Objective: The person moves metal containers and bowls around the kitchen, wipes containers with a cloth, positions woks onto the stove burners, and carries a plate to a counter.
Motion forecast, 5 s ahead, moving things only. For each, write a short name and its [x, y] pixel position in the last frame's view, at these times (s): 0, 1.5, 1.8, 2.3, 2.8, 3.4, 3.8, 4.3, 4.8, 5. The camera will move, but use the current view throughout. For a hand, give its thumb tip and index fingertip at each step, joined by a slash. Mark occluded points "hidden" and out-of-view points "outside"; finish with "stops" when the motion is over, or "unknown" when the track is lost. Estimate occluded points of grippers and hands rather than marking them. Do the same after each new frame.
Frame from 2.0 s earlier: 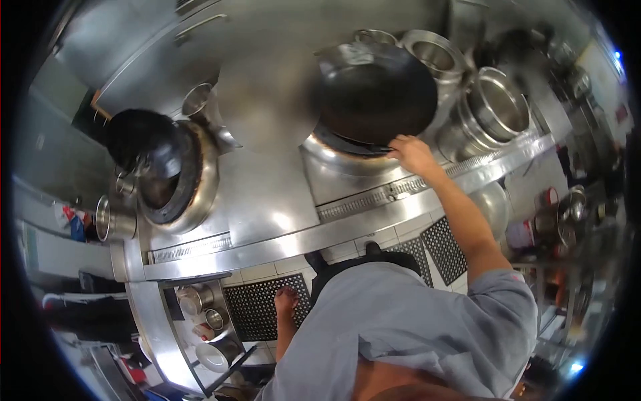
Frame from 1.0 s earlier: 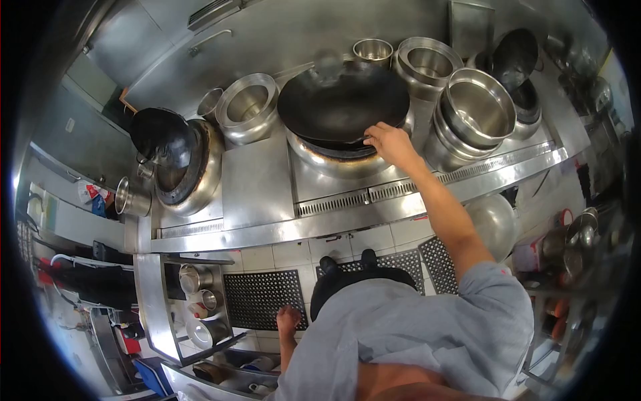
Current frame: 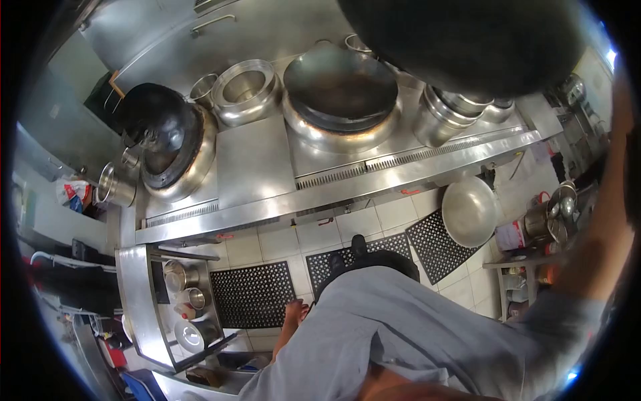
black two-handled wok: [463, 35] [577, 116] [574, 115] [575, 95] [546, 79] [507, 78] [492, 76] stops
dented black two-handled wok: [492, 53] [492, 53] [492, 53] [500, 54] [504, 23] [519, 31] [518, 64] [513, 69] [534, 72] [538, 84]
left hand: [303, 296]/[305, 299] [479, 177]/[477, 182] [507, 103]/[507, 106] [469, 51]/[464, 55] outside [486, 5]/[488, 7] [491, 70]/[493, 71] [511, 92]/[509, 95] [523, 105]/[521, 101] [522, 129]/[520, 122]
right hand: outside [597, 129]/[597, 125] [593, 122]/[593, 117] [590, 118]/[589, 109] [561, 90]/[562, 83] [525, 104]/[523, 97] [521, 147]/[519, 144] [519, 166]/[516, 164] [519, 178]/[516, 176] [518, 182]/[515, 180]

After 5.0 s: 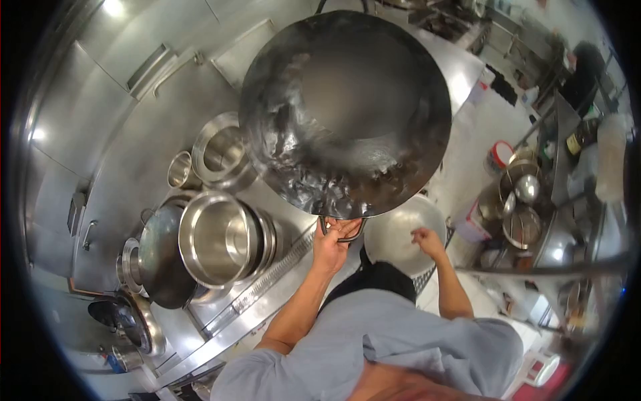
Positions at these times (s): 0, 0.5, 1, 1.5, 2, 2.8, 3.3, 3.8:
dented black two-handled wok: [345, 114] [349, 239] [349, 221] [360, 212] [354, 212] [347, 213] [354, 217] [353, 222]
left hand: [343, 231]/[336, 221] [343, 299]/[339, 292] [367, 284]/[361, 280] [374, 279]/[369, 276] [373, 280]/[370, 276] [375, 271]/[375, 263] [376, 273]/[382, 265] [357, 280]/[364, 280]
right hand: [417, 237]/[412, 233] [419, 318]/[416, 315] [427, 327]/[425, 323] [437, 333]/[435, 329] [440, 330]/[437, 327] [432, 323]/[431, 324] [425, 317]/[425, 319] [391, 275]/[385, 273]

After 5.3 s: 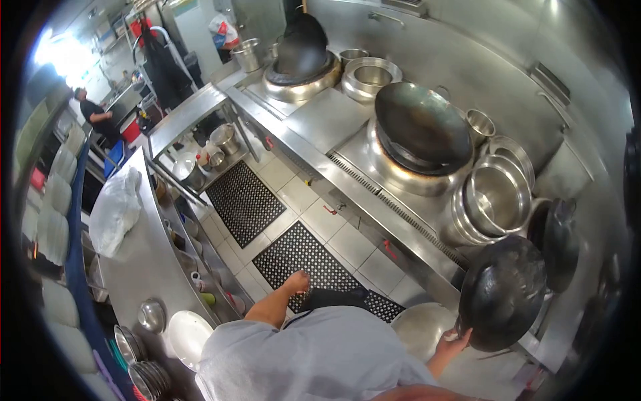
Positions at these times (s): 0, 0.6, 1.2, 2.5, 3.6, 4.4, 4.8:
dented black two-handled wok: [503, 293] [504, 295] [503, 293] [510, 308] [506, 292] [496, 293] [496, 293]
small white cloth: [451, 336] [449, 336] [449, 336] [443, 347] [442, 338] [306, 217] [226, 170]
left hand: [308, 281]/[307, 285] [301, 291]/[301, 295] [314, 283]/[312, 288] [343, 271]/[340, 270] [316, 277]/[315, 281] [300, 219]/[308, 218] [229, 165]/[230, 166]
right hand: [473, 330]/[469, 326] [473, 329]/[467, 326] [463, 328]/[464, 325] [466, 344]/[458, 335] [466, 333]/[458, 325] [312, 203]/[312, 198] [250, 163]/[254, 160]

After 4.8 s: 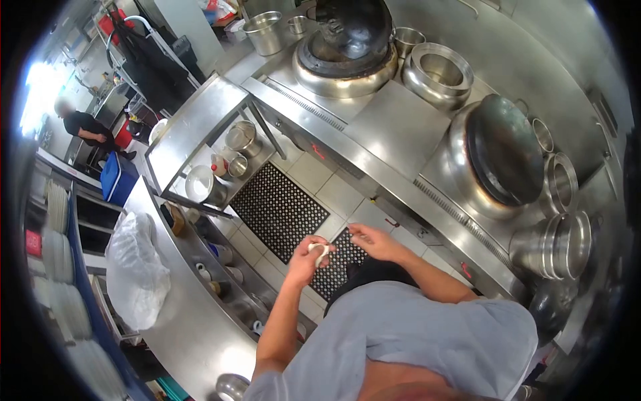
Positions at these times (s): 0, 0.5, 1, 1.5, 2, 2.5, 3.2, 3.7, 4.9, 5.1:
glossy black two-handled wok: [354, 24] [354, 24] [332, 13] [324, 33] [330, 33] [335, 40] [337, 46] [338, 54] [324, 48] [322, 56]
small white cloth: [319, 253] [295, 167] [280, 107] [271, 70] [294, 60] [295, 74] hidden hidden hidden hidden
left hand: [323, 245]/[325, 245] [255, 236]/[259, 238] [232, 188]/[233, 191] [280, 62]/[282, 70] [302, 53]/[306, 55] [300, 71]/[305, 68] [303, 79]/[306, 76] [304, 87]/[306, 85] [298, 78]/[302, 75] [296, 89]/[300, 87]
right hand: [356, 238]/[352, 226] [388, 51]/[396, 53] [389, 0]/[385, 3] [318, 56]/[312, 57] [317, 96]/[316, 102] [318, 114]/[313, 122] [317, 115]/[313, 122] [316, 114]/[312, 122] [310, 90]/[310, 96] [308, 87]/[307, 90]

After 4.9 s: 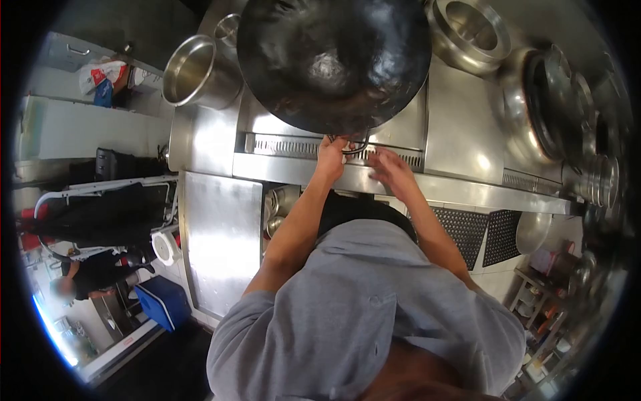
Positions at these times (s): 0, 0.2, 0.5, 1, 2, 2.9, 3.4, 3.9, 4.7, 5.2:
dented black two-handled wok: hidden hidden hidden hidden [606, 229] [610, 227] [617, 254] hidden [375, 58] [353, 52]
glossy black two-handled wok: [334, 58] [333, 71] [335, 74] [338, 81] [480, 141] stops
small white cloth: hidden hidden hidden hidden [444, 247] [474, 270] hidden hidden hidden hidden
left hand: [346, 141]/[348, 133] [347, 153]/[350, 146] [350, 153]/[357, 149] [359, 158]/[366, 153] [453, 229]/[452, 226] [475, 274]/[473, 272] [446, 273]/[436, 273] [426, 287]/[424, 286] [442, 333]/[439, 335] [409, 320]/[410, 320]
right hand: [383, 156]/[377, 155] [368, 145]/[364, 146] [368, 145]/[364, 148] [375, 145]/[371, 148] [523, 233]/[516, 229] [589, 243]/[589, 246] unknown

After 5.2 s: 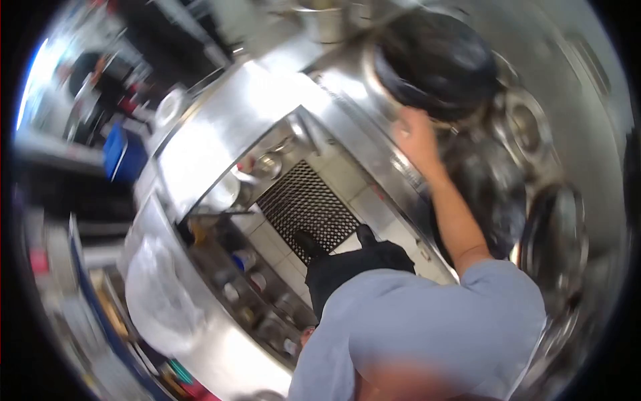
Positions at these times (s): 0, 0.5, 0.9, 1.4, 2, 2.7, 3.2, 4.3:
glossy black two-handled wok: [481, 195] [481, 195] [485, 208] [481, 231] [111, 86] [191, 76] [200, 112] [153, 145]
left hand: [307, 313]/[307, 314] [248, 226]/[250, 227] [239, 239]/[240, 239] [244, 258]/[247, 264] [161, 181]/[162, 179] [157, 170]/[159, 174] stops
right hand: [397, 127]/[398, 114] [428, 168]/[439, 158] [478, 119]/[487, 122] [478, 180]/[486, 173] unknown

